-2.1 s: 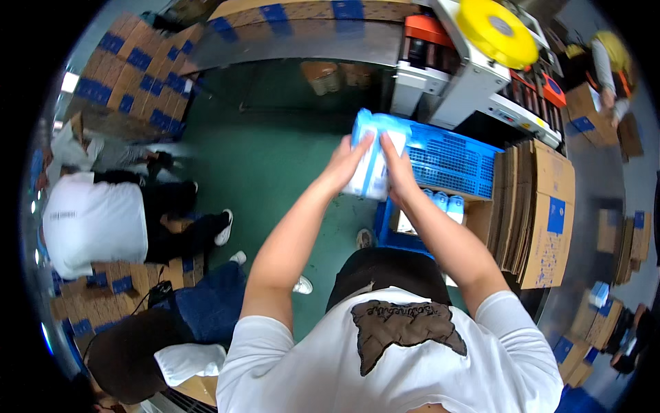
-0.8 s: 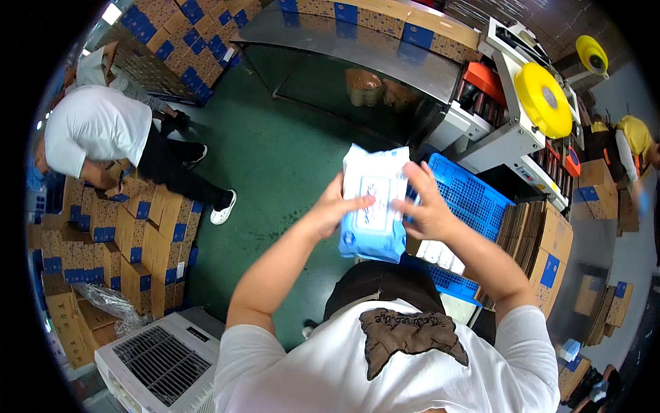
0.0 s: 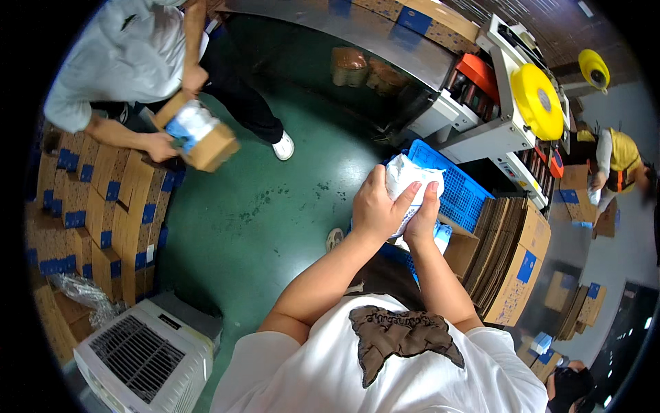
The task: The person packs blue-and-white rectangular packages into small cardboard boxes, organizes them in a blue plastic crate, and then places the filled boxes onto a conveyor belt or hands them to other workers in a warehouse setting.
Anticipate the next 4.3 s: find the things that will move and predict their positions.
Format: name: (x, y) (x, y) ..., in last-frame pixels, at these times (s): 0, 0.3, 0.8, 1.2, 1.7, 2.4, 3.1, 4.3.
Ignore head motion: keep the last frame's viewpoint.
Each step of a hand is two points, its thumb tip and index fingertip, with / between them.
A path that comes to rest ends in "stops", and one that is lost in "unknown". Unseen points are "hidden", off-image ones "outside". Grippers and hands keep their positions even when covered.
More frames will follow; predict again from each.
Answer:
blue-and-white wipes pack: (412, 190) (425, 216) (461, 253) (447, 251) (446, 252) (543, 320) hidden hidden
small cardboard box: (445, 246) (445, 246) (450, 239) (433, 239) (437, 238) (552, 285) (575, 238) (575, 238)
small cardboard box: (196, 132) (196, 132) (196, 132) (196, 132) (196, 132) (196, 132) (196, 132) (431, 243)
blue-and-white wipes pack: hidden (433, 163) (433, 163) (433, 163) (433, 163) (433, 163) (433, 163) (413, 229)
blue-and-white wipes pack: hidden (443, 174) (443, 174) (443, 174) (443, 174) (443, 174) (443, 174) (421, 241)
blue-and-white wipes pack: hidden (453, 184) (453, 184) (453, 184) (453, 184) (453, 184) (453, 184) (434, 251)
left hand: (415, 186)/(390, 177) (425, 188)/(413, 178) (395, 228)/(388, 213) (376, 233)/(372, 220) (381, 228)/(368, 231) (559, 234)/(556, 233) (375, 272)/(369, 264) (388, 225)/(378, 213)
right hand: (434, 183)/(414, 174) (421, 225)/(434, 200) (460, 263)/(463, 248) (443, 264)/(438, 262) (453, 258)/(454, 259) (527, 338)/(527, 334) (560, 253)/(565, 256) (424, 270)/(425, 273)

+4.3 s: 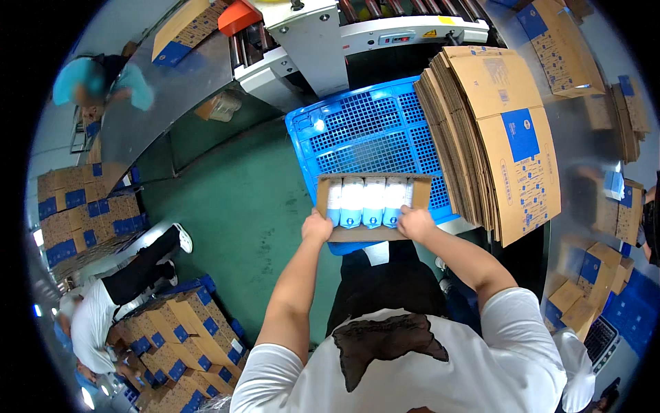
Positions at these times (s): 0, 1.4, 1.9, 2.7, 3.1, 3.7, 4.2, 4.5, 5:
small cardboard box: (372, 206) (389, 218) (387, 219) (387, 219) (379, 224) (387, 216) (386, 219) (383, 223) (378, 231)
blue-and-white wipes pack: (334, 201) (339, 235) (325, 288) (292, 278) (381, 229) (371, 237) (344, 232) (345, 238) (341, 247)
blue-and-white wipes pack: (352, 201) (359, 226) (359, 226) (359, 226) (359, 226) (359, 226) (359, 226) (359, 226) (361, 236)
blue-and-white wipes pack: (373, 201) (379, 221) stops
left hand: (327, 218)/(314, 213) (334, 240)/(324, 227) (320, 289)/(297, 279) (278, 263)/(277, 259) (331, 247)/(324, 244) (339, 244)/(336, 233) (340, 258)/(338, 248) (339, 256)/(338, 239) (349, 259)/(353, 244)
right hand: (402, 225)/(407, 226) (358, 246)/(357, 242) (315, 275)/(315, 264) (282, 289)/(281, 266) (374, 250)/(380, 218) (363, 236)/(361, 234) (345, 247)/(358, 220) (346, 235)/(348, 217) (357, 213)/(364, 208)

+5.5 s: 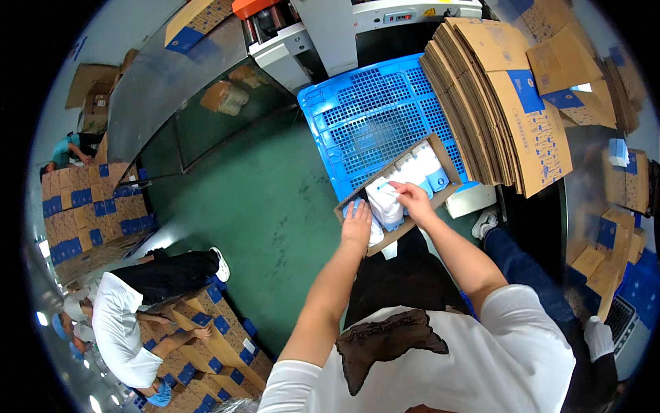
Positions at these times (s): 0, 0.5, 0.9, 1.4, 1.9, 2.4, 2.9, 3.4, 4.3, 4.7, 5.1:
blue-and-white wipes pack: (362, 221) (350, 228) (334, 236) (347, 223) (357, 212) (360, 218) stops
blue-and-white wipes pack: (385, 202) (338, 243) (258, 262) (256, 256) (413, 199) (378, 202) stops
blue-and-white wipes pack: (406, 186) (406, 186) (406, 186) (406, 186) (406, 186) (406, 186) (406, 186) (399, 192) (274, 243) (229, 244) (269, 183)
left hand: (364, 225)/(369, 210) (338, 220)/(327, 199) (252, 231)/(258, 228) (255, 229)/(253, 221) (378, 230)/(373, 221) (371, 232)/(375, 218) (373, 225)/(372, 219) (387, 235)/(384, 210) (279, 230)/(271, 210) (220, 242)/(238, 217) (240, 165)/(274, 161)
right hand: (394, 197)/(395, 194) (359, 205)/(353, 183) (261, 232)/(275, 212) (271, 229)/(279, 204) (409, 186)/(399, 176) (380, 206)/(385, 179) (377, 215)/(377, 206) (389, 174)/(393, 176) (286, 233)/(297, 195) (240, 235)/(252, 207) (261, 162)/(281, 156)

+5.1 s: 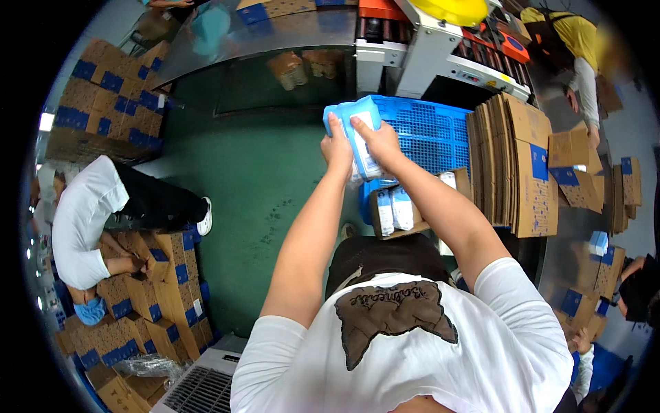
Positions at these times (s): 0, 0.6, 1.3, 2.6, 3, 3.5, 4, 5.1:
blue-and-white wipes pack: (356, 137) (447, 186) (419, 206) (417, 200) stops
blue-and-white wipes pack: hidden hidden (433, 200) (325, 179) (286, 162) (374, 149) (446, 199) (433, 199)
blue-and-white wipes pack: (448, 183) (448, 183) (448, 183) (448, 183) (448, 183) hidden hidden (440, 200)
left hand: (330, 116)/(347, 130) (406, 212)/(405, 211) (405, 223)/(411, 209) (314, 181)/(311, 165) (260, 161)/(280, 149) (355, 118)/(366, 135) (412, 228)/(417, 213) (417, 226)/(427, 214)
right hand: (354, 120)/(360, 128) (447, 196)/(444, 180) (426, 196)/(430, 193) (328, 190)/(347, 160) (286, 165)/(306, 143) (374, 137)/(372, 139) (443, 204)/(442, 190) (435, 189)/(438, 187)

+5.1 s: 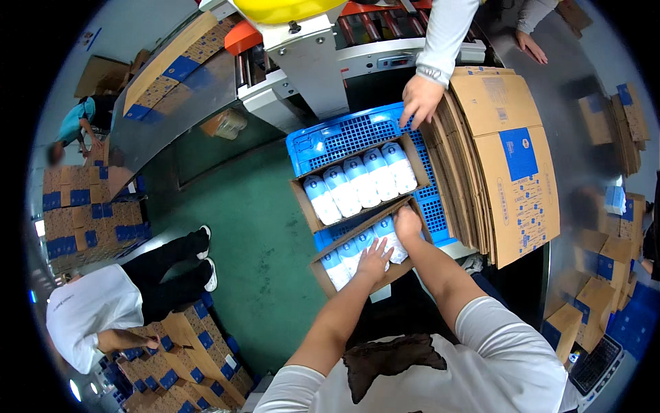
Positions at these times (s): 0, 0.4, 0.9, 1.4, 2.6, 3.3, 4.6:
small cardboard box: (371, 248) (371, 248) (371, 248) (371, 248) (370, 260) (373, 251) (583, 157)
blue-and-white wipes pack: (335, 271) (335, 271) (335, 271) (335, 271) (335, 271) (335, 271) (593, 109)
blue-and-white wipes pack: (352, 259) (352, 259) (352, 259) (352, 259) (352, 259) (352, 259) (588, 131)
blue-and-white wipes pack: (368, 247) (368, 247) (368, 247) (368, 247) (368, 247) (368, 247) (576, 148)
blue-and-white wipes pack: (390, 240) (389, 241) (389, 241) (389, 241) (389, 241) (389, 240) (584, 177)
blue-and-white wipes pack: (406, 226) (407, 225) (352, 284) (233, 299) (400, 232) (411, 231) (590, 206)
left hand: (383, 268)/(392, 250) (381, 272)/(393, 249) (331, 273)/(356, 261) (228, 303)/(224, 282) (357, 270)/(356, 259) (382, 269)/(387, 244) (555, 56)/(551, 54)
right hand: (396, 217)/(400, 213) (401, 214)/(404, 213) (376, 321)/(374, 315) (237, 307)/(247, 271) (397, 247)/(407, 207) (403, 266)/(404, 245) (585, 229)/(585, 223)

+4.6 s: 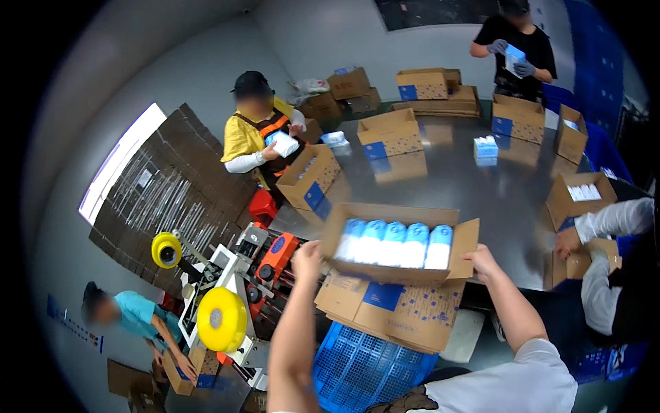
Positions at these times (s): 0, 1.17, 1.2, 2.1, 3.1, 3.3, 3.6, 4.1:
left hand: (318, 246)/(319, 244) outside outside outside unknown
right hand: (461, 254)/(458, 250) outside outside outside unknown

